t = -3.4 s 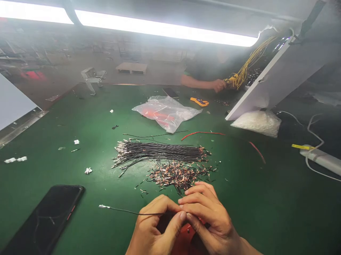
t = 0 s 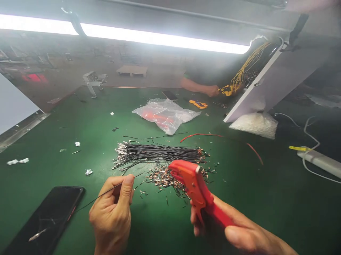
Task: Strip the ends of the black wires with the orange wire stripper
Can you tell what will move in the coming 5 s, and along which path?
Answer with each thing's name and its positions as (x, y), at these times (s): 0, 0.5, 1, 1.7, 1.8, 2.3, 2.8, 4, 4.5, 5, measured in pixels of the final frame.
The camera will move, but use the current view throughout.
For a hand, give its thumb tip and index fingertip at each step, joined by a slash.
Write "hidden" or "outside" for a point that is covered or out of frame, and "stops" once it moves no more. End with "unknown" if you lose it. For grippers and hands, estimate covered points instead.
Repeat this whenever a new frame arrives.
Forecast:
orange and red wire stripper: (198, 196) (194, 205) (193, 206) (193, 214) (194, 215) (190, 221) (187, 223) (192, 220) (192, 221) (192, 223)
black wire with metal terminal: (96, 199) (120, 228) (136, 249) outside outside (177, 221) (177, 218) (180, 219) (179, 222) (179, 225)
left hand: (131, 177)/(130, 186) (144, 203)/(149, 206) (160, 217)/(165, 224) (167, 217)/(167, 238) (167, 219)/(170, 229) (173, 222)/(177, 233) (170, 222)/(178, 232) (174, 222)/(180, 232) (173, 222)/(179, 230) (174, 225)/(179, 234)
right hand: (228, 242)/(195, 223) outside/(182, 225) outside/(175, 228) outside/(173, 236) outside/(173, 240) outside/(165, 247) outside/(161, 248) outside outside outside

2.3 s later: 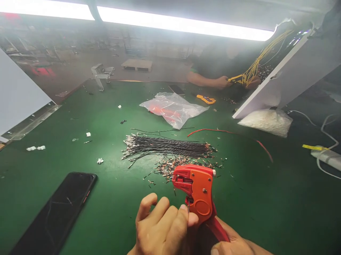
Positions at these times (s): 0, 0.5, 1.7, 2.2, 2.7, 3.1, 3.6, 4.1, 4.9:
black wire with metal terminal: (188, 208) (188, 206) (190, 207) (190, 209) (190, 211) (190, 212) hidden hidden (182, 236)
left hand: (185, 209)/(188, 219) (181, 209)/(189, 219) (185, 209)/(191, 218) (185, 209)/(190, 216) (186, 211)/(190, 220) (187, 216)/(188, 221) (187, 211)/(189, 218) (186, 208)/(189, 214) (182, 205)/(189, 213)
right hand: outside/(176, 231) (217, 252)/(173, 231) (217, 240)/(194, 247) (217, 246)/(198, 247) (219, 247)/(201, 247) (219, 250)/(205, 247) (219, 245)/(200, 244) (230, 247)/(203, 253) (224, 249)/(204, 247)

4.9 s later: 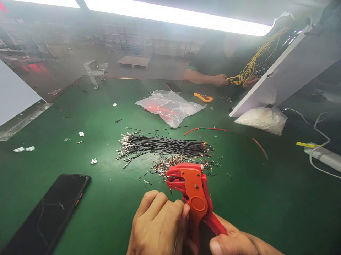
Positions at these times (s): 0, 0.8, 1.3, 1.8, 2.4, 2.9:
orange and red wire stripper: (198, 205) (195, 201) (192, 200) (192, 200) (192, 200) (197, 198)
black wire with metal terminal: (176, 239) (169, 236) (172, 233) (168, 230) (173, 231) (171, 233)
left hand: (177, 206)/(184, 214) (176, 205)/(183, 215) (175, 200)/(180, 209) (176, 197)/(178, 213) (176, 200)/(181, 213) (174, 201)/(180, 206)
right hand: (219, 252)/(199, 249) outside/(189, 236) outside/(166, 239) unknown

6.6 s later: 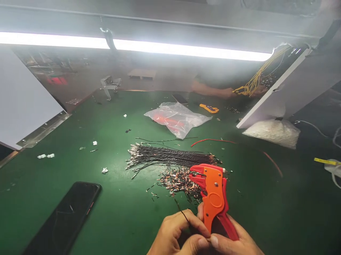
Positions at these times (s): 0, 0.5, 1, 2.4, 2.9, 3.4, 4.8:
orange and red wire stripper: (215, 201) (211, 205) (212, 206) (212, 200) (212, 202) (211, 203) (214, 230)
black wire with metal terminal: (185, 217) (184, 217) (179, 206) (179, 209) (187, 209) (188, 212) (154, 186)
left hand: (206, 237)/(207, 241) (200, 233)/(203, 240) (191, 212)/(194, 230) (199, 216)/(200, 227) unknown
right hand: (217, 239)/(202, 223) (210, 241)/(200, 228) (205, 233)/(195, 220) (208, 229)/(197, 213) (204, 229)/(197, 213) (210, 240)/(199, 223) outside

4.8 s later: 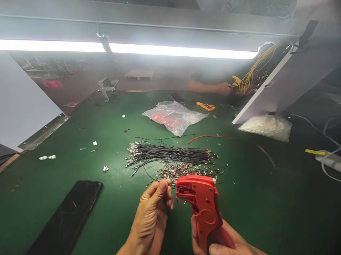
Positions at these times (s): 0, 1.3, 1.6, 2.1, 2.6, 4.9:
orange and red wire stripper: (208, 216) (214, 217) (210, 215) (206, 218) (204, 222) (234, 191)
black wire with metal terminal: (152, 179) (158, 181) (159, 182) (157, 187) (152, 186) (145, 190)
left hand: (168, 181)/(170, 186) (174, 184)/(173, 192) (173, 183)/(170, 195) (174, 182)/(169, 200) (171, 183)/(164, 204) (165, 183)/(165, 188)
right hand: outside/(200, 244) (217, 246)/outside (217, 248)/(206, 254) outside/(199, 247) outside/(194, 248) (229, 211)/(210, 192)

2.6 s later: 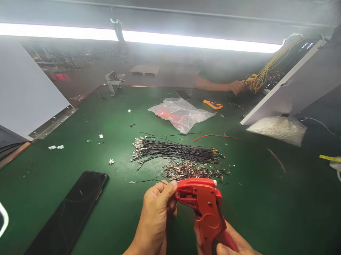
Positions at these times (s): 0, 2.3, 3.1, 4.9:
orange and red wire stripper: (212, 220) (244, 192) (231, 196) (225, 219)
black wire with metal terminal: (159, 181) (152, 184) (150, 174) (164, 183)
left hand: (179, 179)/(171, 200) (173, 179)/(171, 184) (168, 172)/(168, 172) (182, 187)/(182, 191)
right hand: (219, 254)/(200, 246) (239, 212)/(218, 192) (242, 220)/(214, 203) (235, 254)/(208, 235)

